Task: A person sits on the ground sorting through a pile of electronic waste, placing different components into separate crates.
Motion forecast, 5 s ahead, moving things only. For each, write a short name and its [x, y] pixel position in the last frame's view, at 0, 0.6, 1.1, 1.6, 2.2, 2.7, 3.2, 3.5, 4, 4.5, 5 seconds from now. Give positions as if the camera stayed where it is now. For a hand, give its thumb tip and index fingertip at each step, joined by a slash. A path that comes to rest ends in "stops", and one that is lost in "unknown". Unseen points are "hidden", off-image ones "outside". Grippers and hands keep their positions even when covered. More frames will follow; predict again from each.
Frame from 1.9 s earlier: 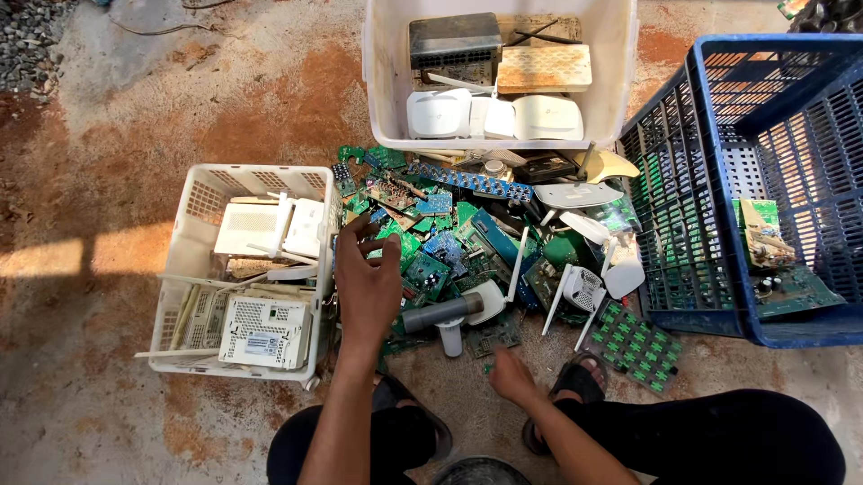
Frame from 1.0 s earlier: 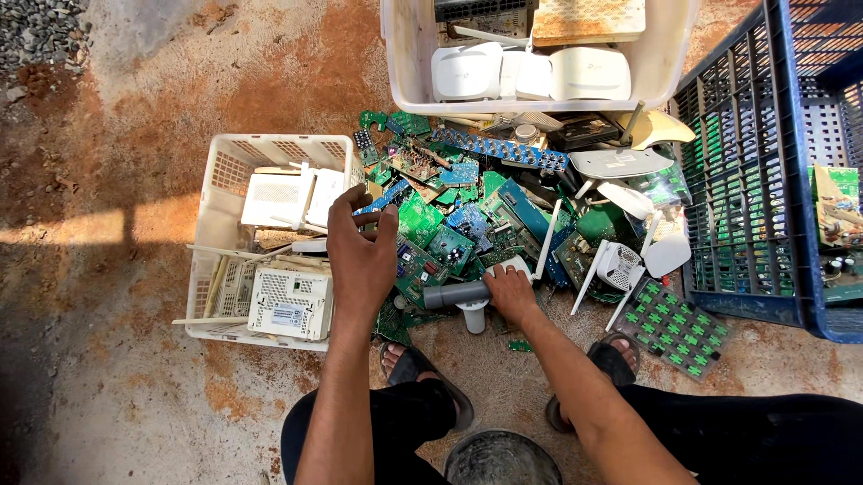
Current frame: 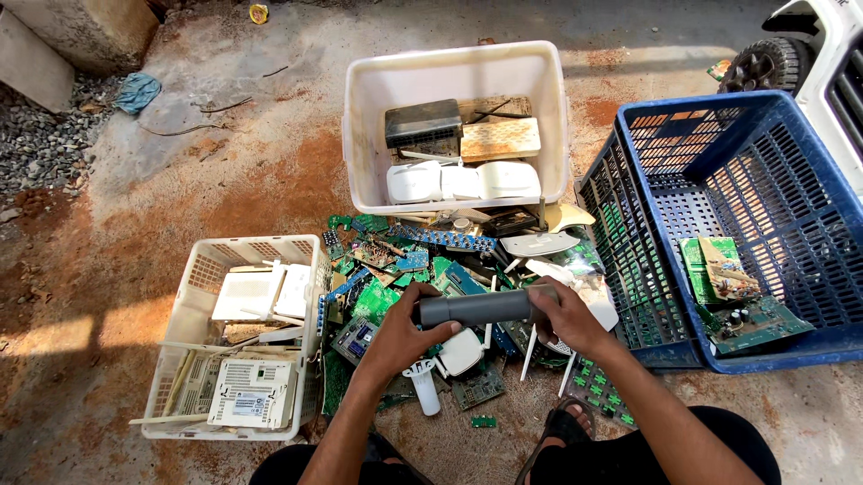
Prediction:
grey PVC pipe: [475, 309] [473, 294] [472, 287] [469, 301] [466, 308] [463, 309] [438, 314] [427, 314] [425, 282] [403, 275] [467, 288]
grey pipe end cap: [542, 300] [534, 291] [529, 286] [523, 302] [515, 302] [519, 301] [587, 272] [551, 285] [515, 284] [508, 284] [521, 266]
left hand: [460, 326]/[439, 295] [436, 277]/[442, 288] [457, 299]/[427, 277] [429, 279]/[435, 287] [423, 293]/[430, 308] [425, 282]/[431, 311] [416, 339]/[423, 305] [428, 328]/[428, 299] [446, 324]/[442, 288] [394, 273]/[431, 295] [442, 311]/[430, 288]
right hand: [531, 293]/[523, 297] [526, 275]/[517, 286] [524, 259]/[515, 290] [523, 273]/[513, 287] [524, 274]/[511, 289] [509, 296]/[504, 283] [596, 271]/[583, 249] [561, 277]/[547, 263] [516, 279]/[518, 257] [523, 268]/[511, 266] [533, 265]/[530, 243]

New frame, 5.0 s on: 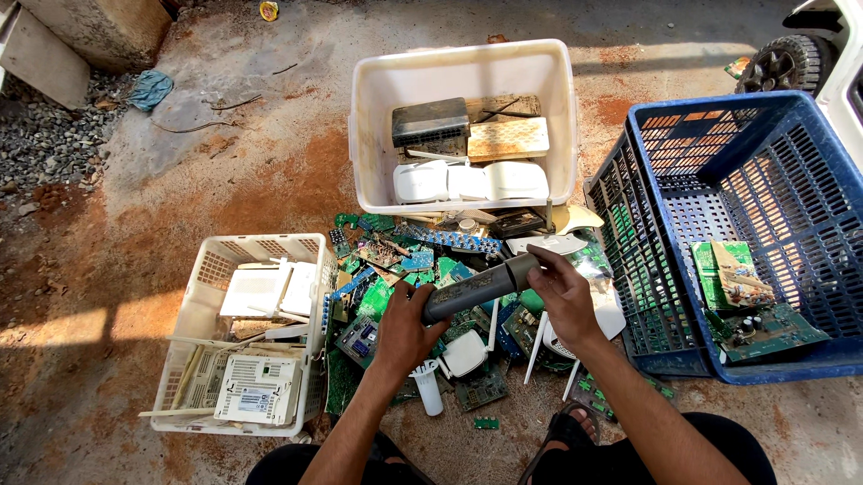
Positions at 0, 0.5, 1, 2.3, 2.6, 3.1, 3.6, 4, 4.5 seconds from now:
grey PVC pipe: [469, 292] [468, 313] [464, 326] [381, 168] stops
grey pipe end cap: [525, 271] [521, 295] [520, 307] hidden hidden [385, 196] stops
left hand: [445, 313]/[433, 290] [435, 303]/[444, 301] [416, 301]/[440, 293] unknown
right hand: [537, 270]/[535, 248] [528, 280]/[510, 273] [524, 286]/[505, 286] [378, 182]/[391, 186] [381, 192]/[394, 187] [393, 221]/[387, 216] [454, 388]/[466, 386] [463, 350]/[480, 363] [462, 344]/[480, 345]

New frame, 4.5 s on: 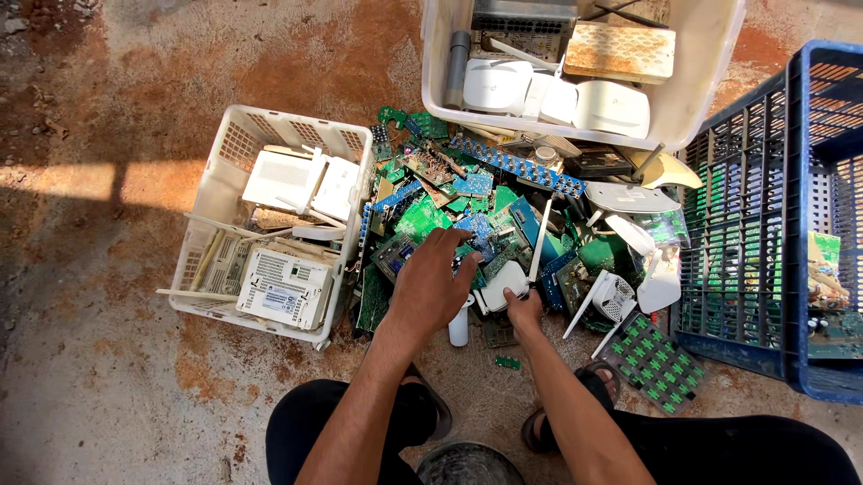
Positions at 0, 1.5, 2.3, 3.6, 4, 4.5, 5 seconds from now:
white two-antenna router with smooth top: [503, 287] [561, 276] [568, 266] [613, 212] [616, 197] [609, 207] [609, 201]
left hand: [473, 250]/[468, 231] [533, 259]/[520, 241] [547, 284]/[555, 265] [559, 218]/[563, 190] [555, 223]/[551, 171] [556, 221]/[556, 193] [565, 221]/[556, 179]
right hand: [507, 285]/[523, 289] [604, 280]/[640, 224] [612, 279]/[605, 255] [657, 228]/[664, 202] [674, 199]/[692, 165] [675, 191]/[654, 182] [676, 195]/[653, 182]

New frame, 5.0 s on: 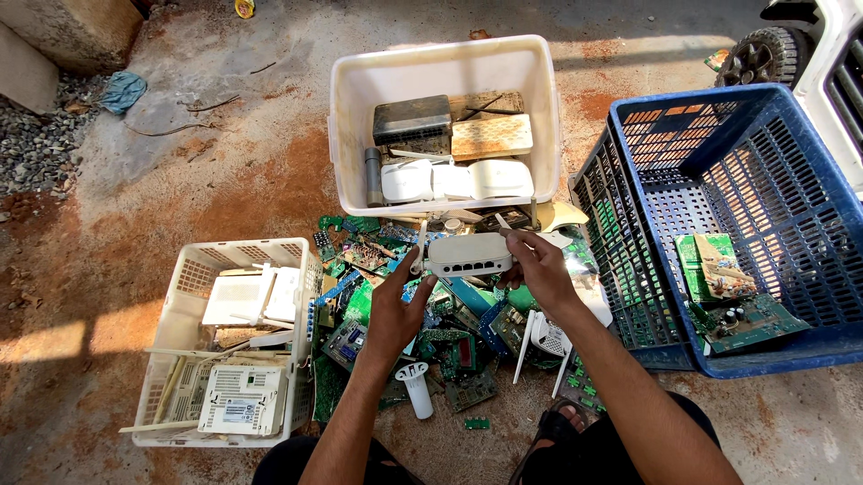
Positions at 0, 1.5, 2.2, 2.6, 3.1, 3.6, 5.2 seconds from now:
white two-antenna router with smooth top: [468, 253] [461, 257] [442, 260] [441, 263] [454, 251] [451, 260] [233, 298]
left hand: [430, 276]/[417, 247] [431, 282]/[414, 251] [408, 272]/[401, 273] [403, 267]/[401, 271] [397, 275]/[399, 246] [409, 275]/[414, 263] unknown
right hand: [511, 238]/[500, 231] [504, 242]/[489, 236] [487, 257]/[479, 265] [482, 263]/[477, 259] [497, 249]/[497, 230] [509, 237]/[501, 264] [249, 290]/[267, 289]

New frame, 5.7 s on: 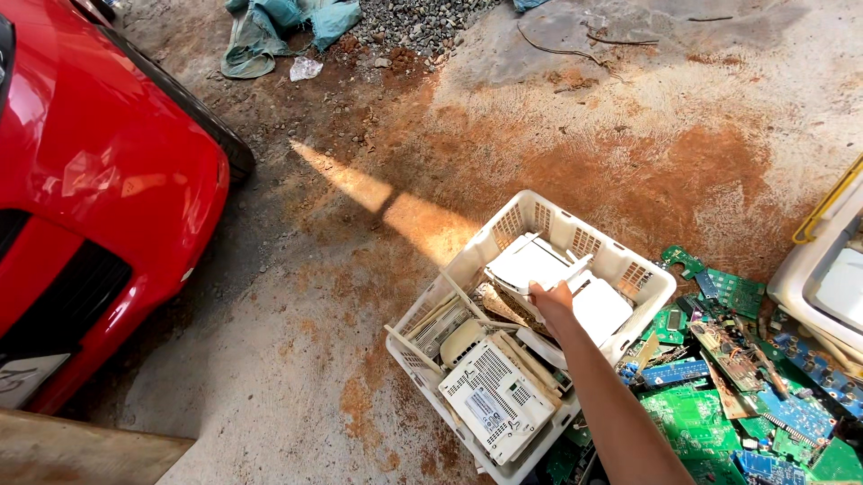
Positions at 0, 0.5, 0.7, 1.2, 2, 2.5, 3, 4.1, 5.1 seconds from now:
right hand: [533, 277]/[558, 286] [543, 307]/[549, 301] [585, 366]/[579, 350] outside outside outside outside outside outside

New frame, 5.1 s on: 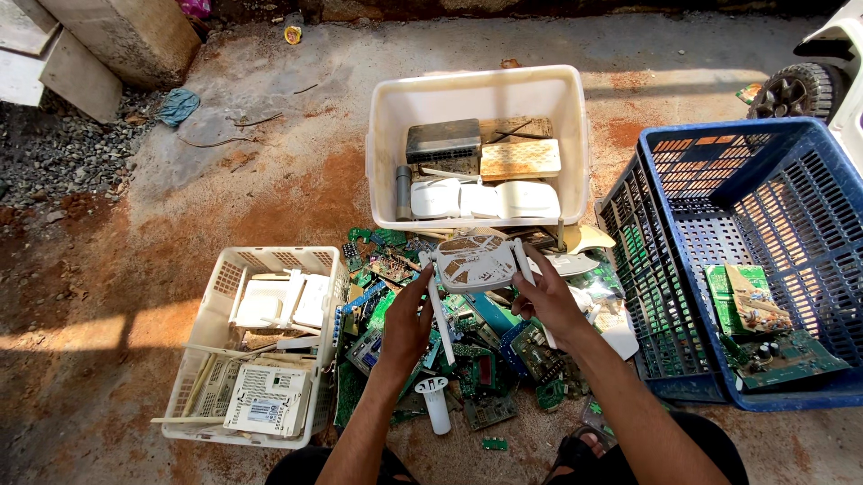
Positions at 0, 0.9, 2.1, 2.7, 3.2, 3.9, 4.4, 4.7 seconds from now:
white two-antenna router with vented casing: [476, 263] [473, 287] [489, 289] [491, 289] [474, 288] [429, 321] [405, 336] [321, 355]
left hand: [432, 295]/[427, 262] [413, 280]/[425, 292] [451, 304]/[438, 270] [447, 297]/[439, 274] [425, 286]/[422, 263] [411, 285]/[428, 277] [375, 287]/[418, 291] [404, 298]/[407, 272]
right hand: [518, 275]/[532, 244] [507, 283]/[511, 258] [526, 271]/[521, 261] [525, 269]/[517, 268] [507, 288]/[514, 258] [443, 354]/[442, 316] [491, 314]/[493, 296] [492, 328]/[476, 319]

